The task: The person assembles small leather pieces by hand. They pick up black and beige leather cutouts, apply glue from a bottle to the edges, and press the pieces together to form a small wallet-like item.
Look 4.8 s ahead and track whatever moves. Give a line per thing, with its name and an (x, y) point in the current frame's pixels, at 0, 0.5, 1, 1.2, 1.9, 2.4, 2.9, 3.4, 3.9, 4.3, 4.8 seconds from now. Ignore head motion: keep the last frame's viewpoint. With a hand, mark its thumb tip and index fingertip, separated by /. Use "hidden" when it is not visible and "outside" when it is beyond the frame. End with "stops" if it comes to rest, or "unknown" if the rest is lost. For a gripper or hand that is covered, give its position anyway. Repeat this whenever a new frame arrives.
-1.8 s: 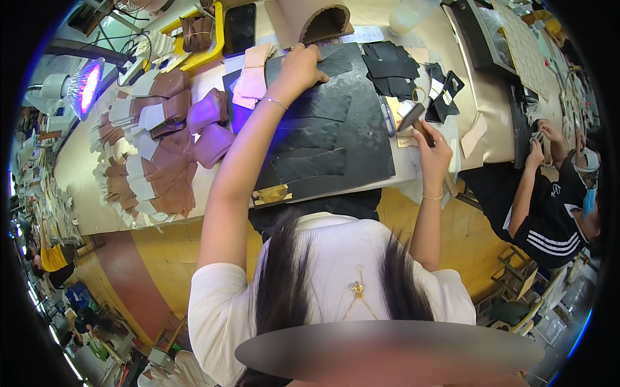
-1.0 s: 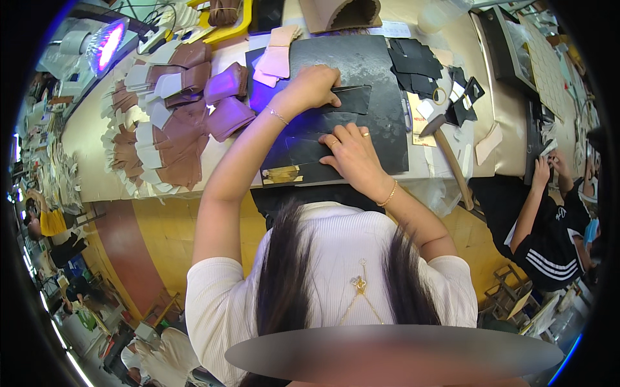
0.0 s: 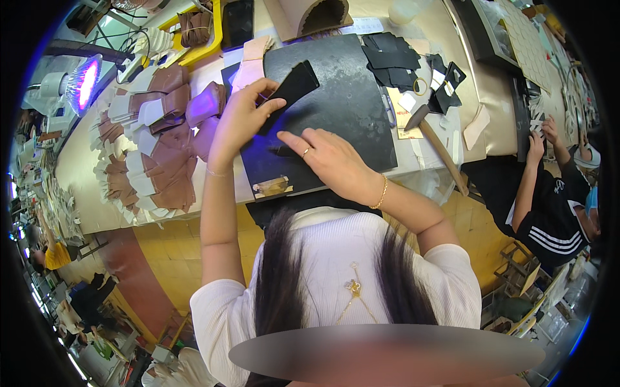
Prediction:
stack of black leather cutouts: (289, 91) (309, 124) (300, 126) (299, 128) (296, 127) (252, 138) (254, 145) (285, 136) (274, 132) (275, 132) (269, 137)
left hand: (284, 105)/(279, 97) (305, 131)/(301, 124) (292, 119)/(292, 126) (297, 123)/(294, 127) (288, 140)/(286, 118) (262, 151)/(265, 132) (250, 151)/(273, 118) (287, 123)/(300, 118) (267, 115)/(290, 109) (261, 116)/(282, 107) (256, 116)/(271, 110)
right hand: (308, 159)/(288, 139) (329, 158)/(322, 150) (299, 145)/(295, 141) (315, 139)/(312, 136) (361, 137)/(372, 99) (293, 117)/(301, 72) (296, 107)/(301, 71) (314, 118)/(316, 84) (311, 137)/(315, 102) (331, 147)/(334, 115) (328, 147)/(338, 117)

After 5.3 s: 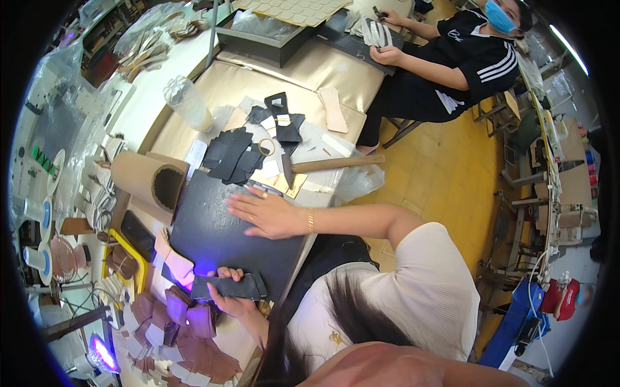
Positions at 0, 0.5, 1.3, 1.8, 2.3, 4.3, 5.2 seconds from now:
right hand: (248, 237)/(231, 211) (222, 248)/(202, 223) (300, 261)/(283, 238) (276, 217)/(272, 212) (261, 210)/(247, 197) (273, 226)/(259, 194) (267, 193)/(257, 185)

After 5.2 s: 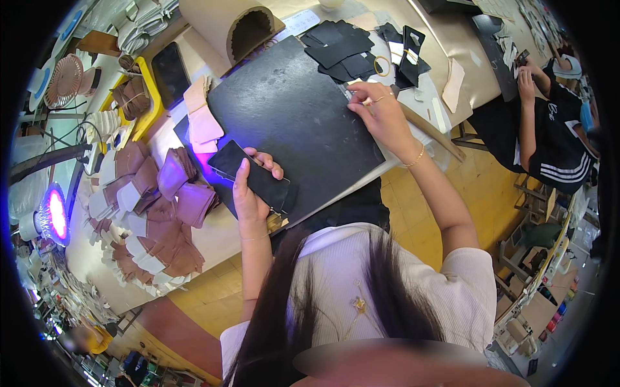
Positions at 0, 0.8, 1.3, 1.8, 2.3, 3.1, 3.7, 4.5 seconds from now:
right hand: (354, 108)/(352, 94) (357, 129)/(356, 123) (353, 124)/(352, 117) (358, 123)/(363, 118) (370, 137)/(370, 133) (343, 110)/(350, 110) (317, 117)/(323, 115) (327, 144)/(332, 141)

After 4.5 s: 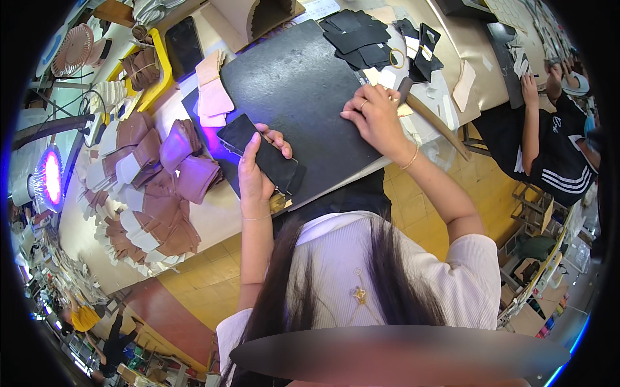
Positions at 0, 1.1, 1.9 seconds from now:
left hand: (253, 134)/(264, 127) (248, 134)/(260, 127) (239, 136)/(257, 128)
right hand: (337, 129)/(343, 126) (381, 142)/(387, 138) (483, 168)/(478, 170)

